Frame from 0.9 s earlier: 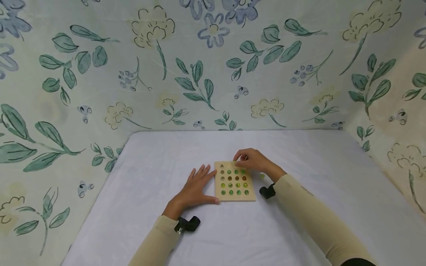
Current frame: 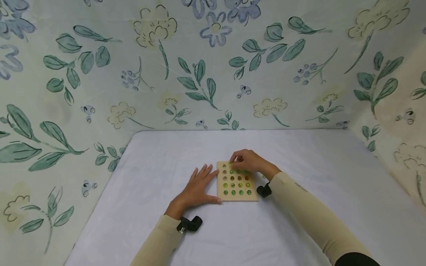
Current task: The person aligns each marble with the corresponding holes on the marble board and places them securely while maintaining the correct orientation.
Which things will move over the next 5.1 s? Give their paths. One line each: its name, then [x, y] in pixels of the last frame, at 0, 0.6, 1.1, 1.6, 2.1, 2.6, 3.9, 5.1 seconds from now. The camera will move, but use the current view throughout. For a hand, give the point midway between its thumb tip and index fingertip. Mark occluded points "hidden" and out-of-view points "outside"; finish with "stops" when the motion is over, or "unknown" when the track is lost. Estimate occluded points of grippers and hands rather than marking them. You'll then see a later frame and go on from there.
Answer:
yellow-green glass marble: [266, 176] [266, 176] [266, 176] [266, 176] [266, 176] [266, 176] [266, 176] [259, 165]
right hand: [234, 166] [236, 164] [246, 162] [254, 164] [262, 167] [268, 172] [270, 176] [263, 166]

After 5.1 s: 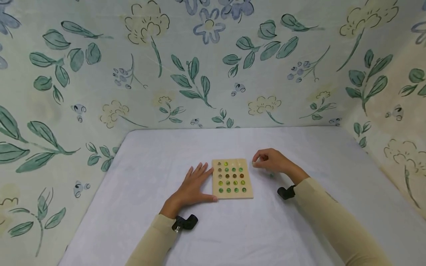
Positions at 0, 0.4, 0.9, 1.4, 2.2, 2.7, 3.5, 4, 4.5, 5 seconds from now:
yellow-green glass marble: [254, 163] [248, 161] [240, 161] [236, 162] stops
right hand: [257, 164] [251, 162] [243, 161] [239, 162] [237, 163] [237, 163] [242, 163] [250, 165] [258, 168] [268, 172]

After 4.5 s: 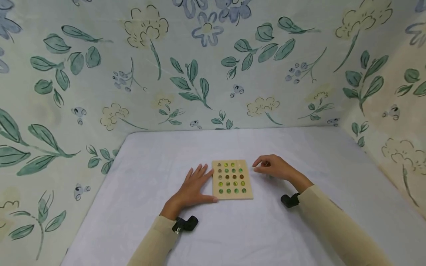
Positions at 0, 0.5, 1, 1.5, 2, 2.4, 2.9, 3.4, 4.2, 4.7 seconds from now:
blue-green glass marble: [271, 177] [271, 177] [271, 177] [271, 175] [271, 176] [268, 173] [257, 168] [249, 164] [241, 164] [240, 164]
right hand: [258, 169] [267, 172] [274, 176] [275, 177] [275, 178] [271, 173] [261, 170] [252, 166] [244, 165] [243, 165]

